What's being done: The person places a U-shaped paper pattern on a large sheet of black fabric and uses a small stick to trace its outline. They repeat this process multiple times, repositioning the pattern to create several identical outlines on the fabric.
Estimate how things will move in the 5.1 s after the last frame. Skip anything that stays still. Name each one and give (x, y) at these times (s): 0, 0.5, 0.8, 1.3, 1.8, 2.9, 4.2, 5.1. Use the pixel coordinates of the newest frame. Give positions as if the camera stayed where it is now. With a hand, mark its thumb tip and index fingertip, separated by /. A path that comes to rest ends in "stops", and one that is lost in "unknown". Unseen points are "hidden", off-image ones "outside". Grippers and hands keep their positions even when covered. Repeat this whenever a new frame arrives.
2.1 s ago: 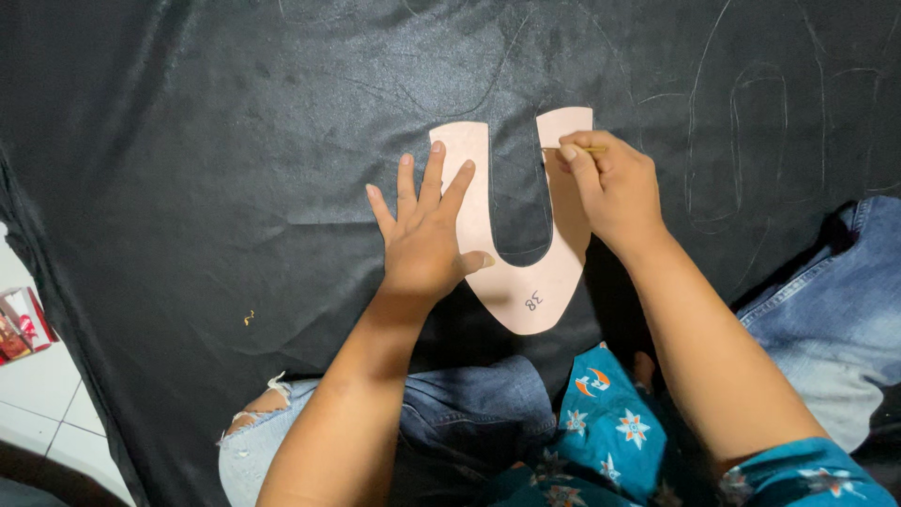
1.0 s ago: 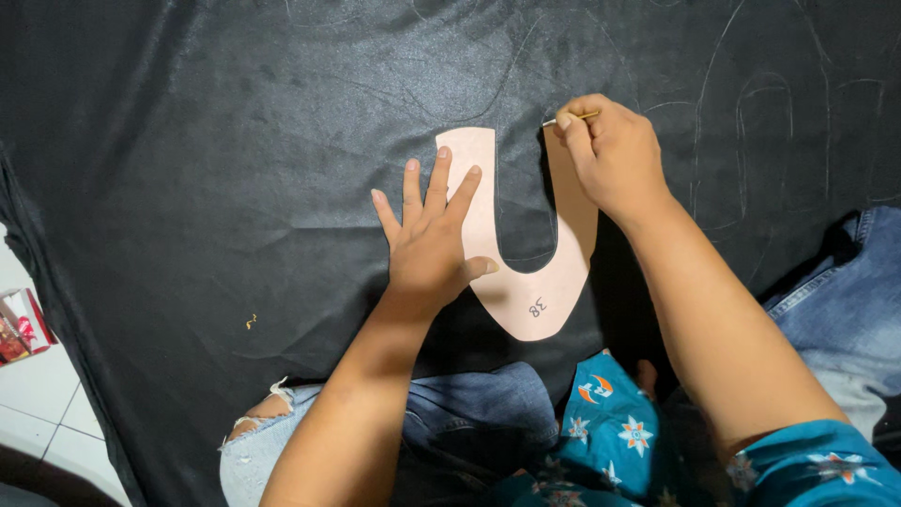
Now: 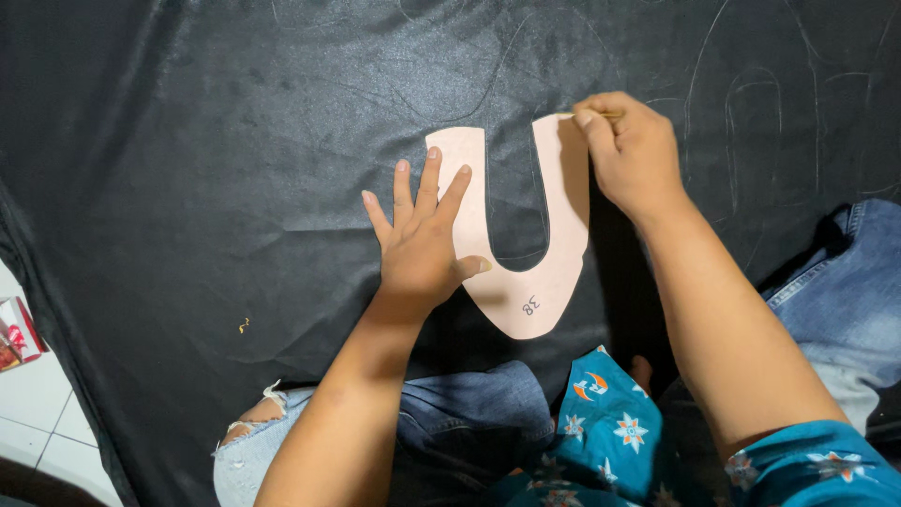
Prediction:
U-shaped pink paper pattern: (521, 290) (522, 291) (522, 291) (520, 292) (521, 292) (519, 294) (518, 295) (540, 309)
small gold tracing stick: (590, 115) (615, 115) (616, 118) (623, 134) (615, 124) (596, 131) (588, 270) (586, 287)
left hand: (483, 273)/(467, 169) (482, 274)/(466, 172) (482, 275)/(466, 172) (482, 276)/(464, 172) (555, 237)/(574, 149) (555, 238)/(565, 152) (552, 246)/(561, 153) (545, 291)/(562, 208)
right hand: (586, 112)/(584, 113) (614, 110)/(606, 113) (612, 115)/(610, 115) (627, 129)/(623, 127) (627, 124)/(612, 119) (605, 131)/(599, 126) (597, 276)/(591, 267) (591, 303)/(586, 292)

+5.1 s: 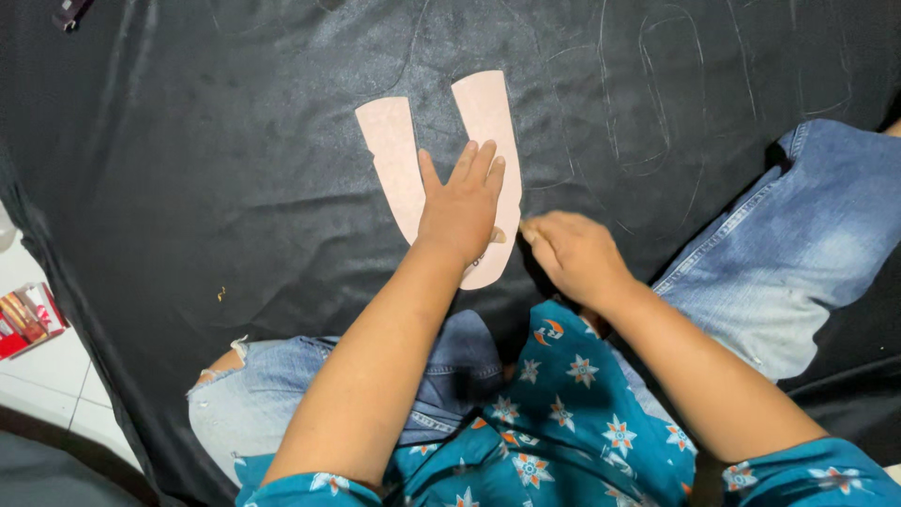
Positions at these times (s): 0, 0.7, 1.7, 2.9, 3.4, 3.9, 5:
U-shaped pink paper pattern: (493, 256) (500, 245) (473, 237) (476, 234) (477, 231) (470, 225) (501, 255)
small gold tracing stick: (525, 225) (529, 223) (508, 279) (460, 278) (449, 269) (482, 247) (397, 211)
left hand: (497, 239)/(501, 158) (490, 244)/(490, 238) (454, 275)/(469, 257) (429, 261)/(457, 241) (427, 267)/(455, 242) (489, 271)/(454, 228) (494, 279)/(485, 250)
right hand: (529, 239)/(527, 231) (535, 230)/(530, 224) (507, 286)/(502, 279) (465, 289)/(460, 279) (449, 278)/(446, 270) (493, 251)/(484, 242) (386, 217)/(389, 214)

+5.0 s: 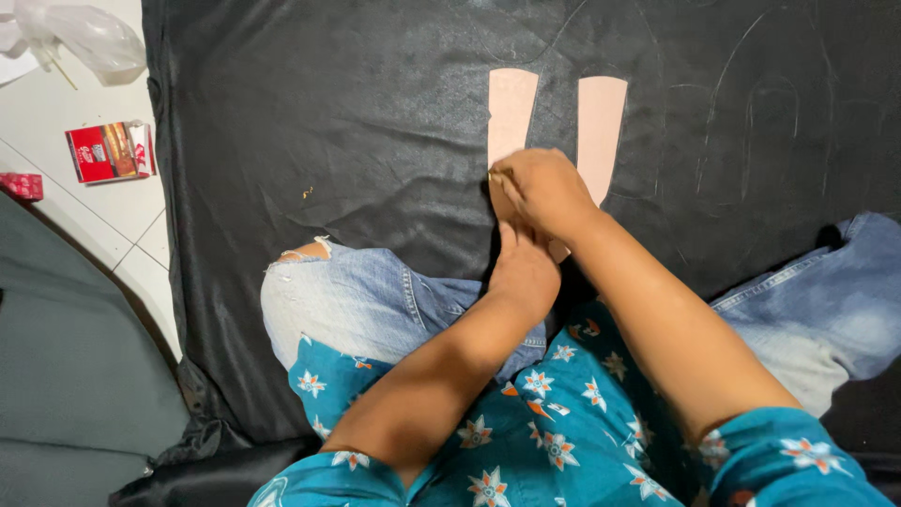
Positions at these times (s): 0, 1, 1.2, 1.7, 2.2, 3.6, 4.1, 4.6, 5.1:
U-shaped pink paper pattern: (558, 249) (556, 219) (552, 217) (554, 217) (552, 216) (555, 212) (557, 213) (555, 214) (537, 219)
small gold tracing stick: (500, 173) (503, 114) (510, 98) (509, 96) (507, 68) (502, 52) (522, 59) (551, 72) (538, 191)
left hand: (546, 268)/(543, 241) (526, 215)/(528, 206) (525, 209)/(515, 154) (528, 207)/(509, 164) (528, 204)/(507, 159) (533, 203)/(509, 144) (539, 210)/(506, 147) (533, 210)/(505, 150) (513, 195)/(506, 149)
right hand: (490, 174)/(490, 174) (490, 109)/(490, 107) (495, 94)/(495, 92) (496, 90)/(495, 87) (485, 52)/(486, 52) (484, 35)/(484, 32) (512, 50)/(513, 47) (540, 63)/(541, 61) (543, 190)/(540, 188)

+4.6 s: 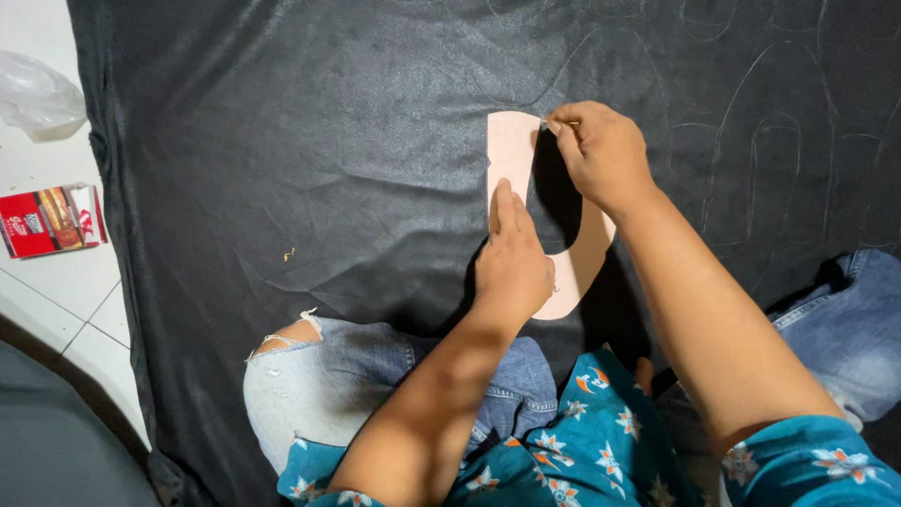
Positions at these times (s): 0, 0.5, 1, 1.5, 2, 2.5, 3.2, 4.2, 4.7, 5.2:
U-shaped pink paper pattern: (563, 269) (542, 271) (542, 274) (362, 233) (420, 232) (471, 199) (426, 175) (395, 69) (404, 69) (404, 71)
small gold tracing stick: (560, 124) (546, 247) (557, 285) (664, 281) (653, 281) (599, 291) (607, 265) (474, 227) (486, 221) (487, 228)
left hand: (539, 263)/(507, 199) (515, 245)/(507, 197) (506, 240)/(510, 219) (314, 250)/(309, 228) (339, 243)/(336, 247) (344, 244)/(352, 242) (382, 243)/(372, 195) (348, 167)/(314, 126) (355, 167)/(326, 133) (354, 169)/(326, 135)
right hand: (549, 115)/(548, 112) (552, 248)/(547, 243) (562, 283)/(556, 270) (651, 279)/(629, 263) (643, 279)/(623, 265) (588, 295)/(570, 293) (614, 261)/(582, 255) (455, 225)/(474, 201) (473, 234)/(481, 202) (478, 250)/(480, 205)

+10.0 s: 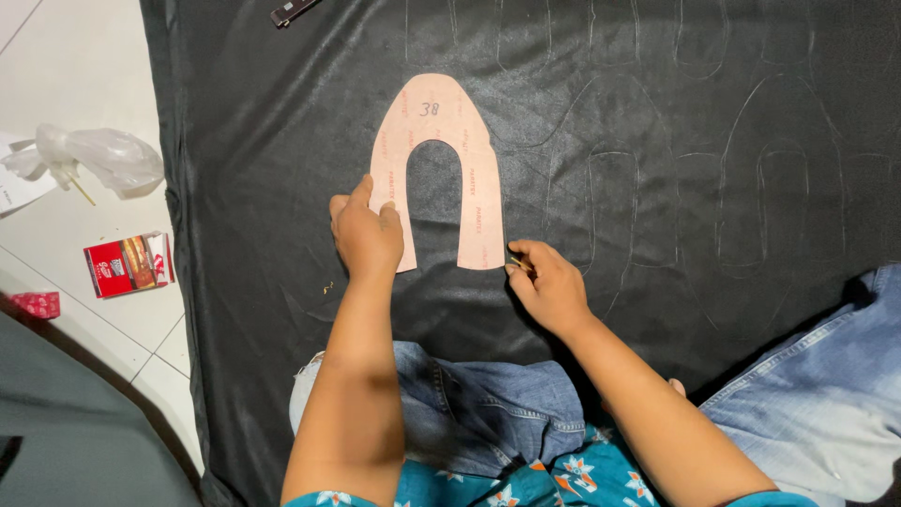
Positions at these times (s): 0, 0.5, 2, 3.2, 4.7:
small gold tracing stick: (520, 262) (514, 263) (514, 256) (378, 249) (374, 203)
left hand: (389, 208)/(365, 179) (389, 208)/(364, 180) (483, 233)/(426, 178) (475, 217)/(431, 168) (473, 217)/(436, 174)
right hand: (510, 268)/(513, 246) (504, 270)/(504, 247) (504, 262)/(509, 246) (382, 251)/(380, 247) (373, 212)/(367, 208)

